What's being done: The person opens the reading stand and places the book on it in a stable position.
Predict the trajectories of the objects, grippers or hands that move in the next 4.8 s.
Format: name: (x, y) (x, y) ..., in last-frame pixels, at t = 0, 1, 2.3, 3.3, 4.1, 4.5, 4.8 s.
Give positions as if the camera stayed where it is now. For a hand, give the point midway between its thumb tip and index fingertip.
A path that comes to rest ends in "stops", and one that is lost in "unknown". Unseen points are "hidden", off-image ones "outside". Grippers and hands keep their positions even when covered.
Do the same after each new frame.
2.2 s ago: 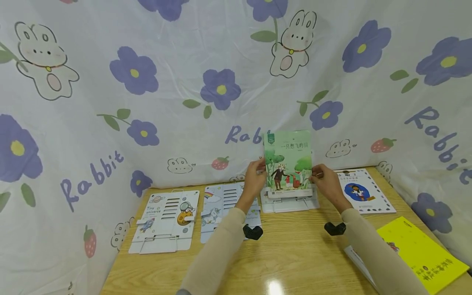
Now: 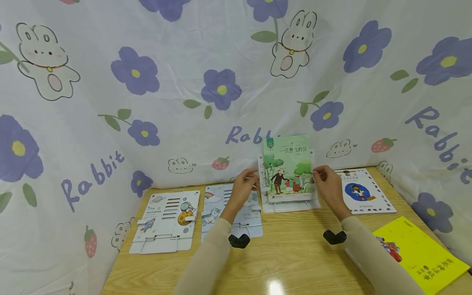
left hand: (250, 172) (211, 188) (201, 202) (197, 199) (195, 195) stops
right hand: (306, 170) (264, 195) (251, 205) (250, 204) (252, 201) (250, 203) (248, 207)

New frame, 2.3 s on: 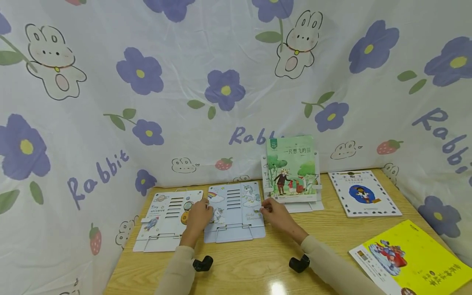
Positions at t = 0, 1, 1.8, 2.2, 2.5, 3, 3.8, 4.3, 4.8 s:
light blue unicorn reading stand: (234, 209) (234, 207) (232, 205) (230, 206) (228, 209) (227, 210) (226, 216) stops
left hand: (204, 202) (200, 198) (198, 195) (197, 194) (196, 194) (197, 193) (194, 195) (196, 194) (198, 190)
right hand: (254, 206) (253, 205) (255, 202) (253, 204) (251, 207) (250, 212) (245, 225) (240, 234) (237, 235)

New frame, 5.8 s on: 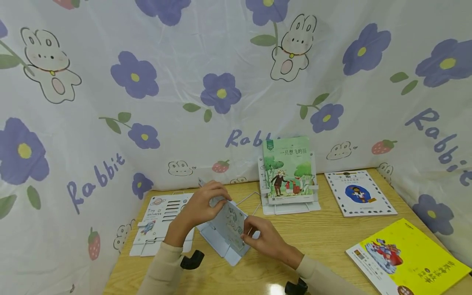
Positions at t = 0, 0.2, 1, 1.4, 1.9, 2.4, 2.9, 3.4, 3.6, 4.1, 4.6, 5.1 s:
right hand: (236, 233) (237, 229) (248, 209) (248, 212) (248, 205) (246, 205) (245, 205) (246, 206) (246, 204) (246, 204) (243, 196) (238, 202)

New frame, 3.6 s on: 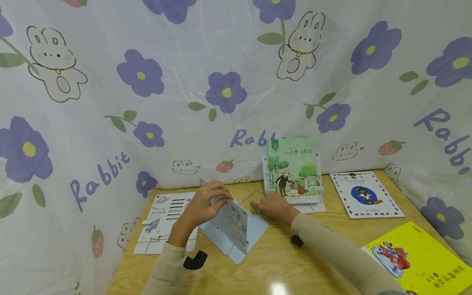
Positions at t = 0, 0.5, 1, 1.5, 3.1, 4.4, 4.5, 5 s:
left hand: (225, 199) (225, 199) (226, 199) (226, 198) (240, 189) (240, 187) (238, 186) (217, 175)

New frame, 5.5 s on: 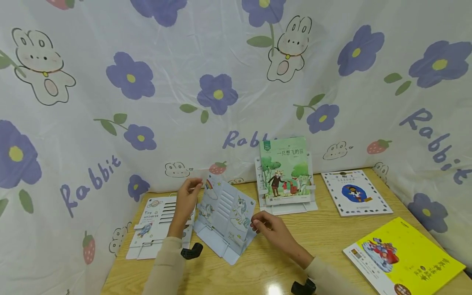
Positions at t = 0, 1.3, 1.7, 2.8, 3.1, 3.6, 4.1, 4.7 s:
light blue unicorn reading stand: (224, 215) (224, 214) (224, 214) (224, 216) (224, 218) (223, 219) (225, 209) (226, 201)
left hand: (196, 180) (201, 190) (201, 190) (198, 196) (197, 198) (194, 201) (194, 202) (194, 197)
right hand: (246, 220) (241, 226) (240, 226) (242, 227) (244, 227) (245, 222) (248, 205) (247, 194)

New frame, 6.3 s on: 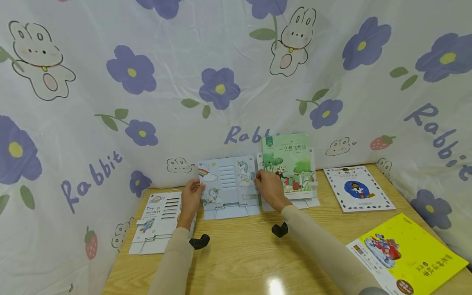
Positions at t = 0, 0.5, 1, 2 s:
left hand: (198, 181) (197, 181) (197, 181) (223, 183)
right hand: (248, 178) (248, 178) (249, 178) (272, 180)

